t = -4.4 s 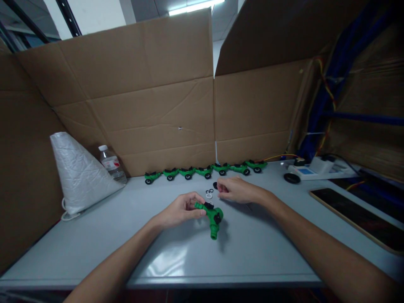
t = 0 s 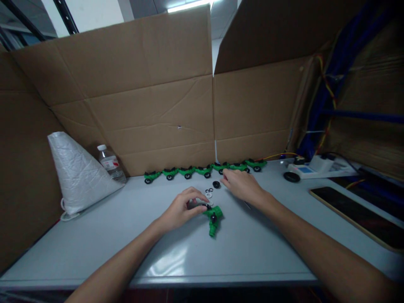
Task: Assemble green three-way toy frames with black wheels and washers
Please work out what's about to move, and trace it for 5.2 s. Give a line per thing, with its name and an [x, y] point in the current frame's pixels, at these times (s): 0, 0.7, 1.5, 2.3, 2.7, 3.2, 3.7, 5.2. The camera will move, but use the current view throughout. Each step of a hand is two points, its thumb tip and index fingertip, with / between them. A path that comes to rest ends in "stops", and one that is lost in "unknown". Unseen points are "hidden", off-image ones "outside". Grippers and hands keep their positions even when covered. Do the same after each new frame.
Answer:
purple-handled screwdriver: hidden [226, 179] [207, 180] [203, 182] stops
right hand: [223, 180]/[226, 180] [222, 177]/[225, 177] [206, 181]/[206, 177] [202, 183]/[202, 178] [201, 184]/[200, 183] [203, 180]/[198, 184] [205, 178]/[197, 183] [202, 181]/[200, 180]

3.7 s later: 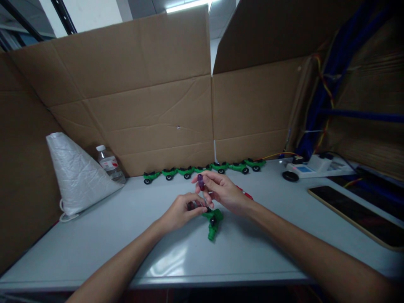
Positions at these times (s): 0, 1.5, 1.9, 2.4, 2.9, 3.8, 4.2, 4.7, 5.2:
right hand: [204, 178]/[196, 183] [202, 181]/[200, 180] [200, 185]/[201, 182] [201, 181]/[197, 183] [201, 180]/[197, 186] [197, 188]/[198, 184] [199, 183]/[194, 187] [199, 183]/[193, 185] [196, 190]/[200, 185]

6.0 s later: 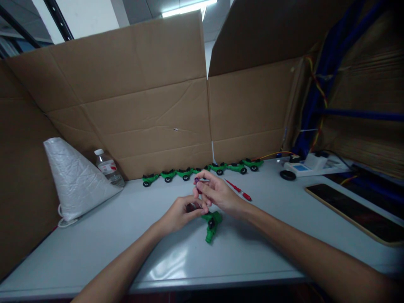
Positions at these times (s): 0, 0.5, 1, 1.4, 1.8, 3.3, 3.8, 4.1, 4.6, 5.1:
right hand: [196, 185]/[196, 183] [196, 187]/[196, 184] [193, 191]/[198, 190] [193, 192]/[198, 188] [197, 187]/[190, 191] [196, 188]/[193, 192] [195, 191]/[196, 190] [195, 191]/[202, 190] [196, 189]/[196, 181] [198, 185]/[192, 183]

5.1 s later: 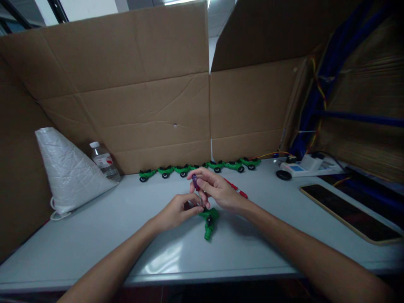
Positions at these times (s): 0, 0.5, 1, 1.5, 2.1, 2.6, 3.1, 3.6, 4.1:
right hand: [196, 181]/[190, 179] [193, 188]/[196, 182] [193, 187]/[192, 179] [197, 178]/[191, 177] [195, 185]/[192, 179] [197, 178]/[197, 177] [200, 175]/[193, 176] [195, 181]/[200, 181] [196, 180]/[191, 181]

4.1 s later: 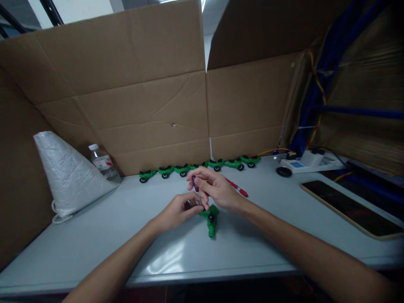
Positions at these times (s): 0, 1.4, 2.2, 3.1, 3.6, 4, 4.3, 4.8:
left hand: [205, 209]/[204, 210] [204, 207]/[202, 210] [206, 214]/[207, 212] [205, 214]/[206, 211] [206, 214]/[205, 212] [206, 216]/[202, 213] stops
right hand: [194, 180]/[190, 181] [191, 186]/[193, 184] [194, 181]/[185, 181] [193, 184]/[193, 180] [191, 186]/[195, 183] [191, 186]/[197, 183] [193, 185]/[199, 184] [193, 185]/[201, 181]

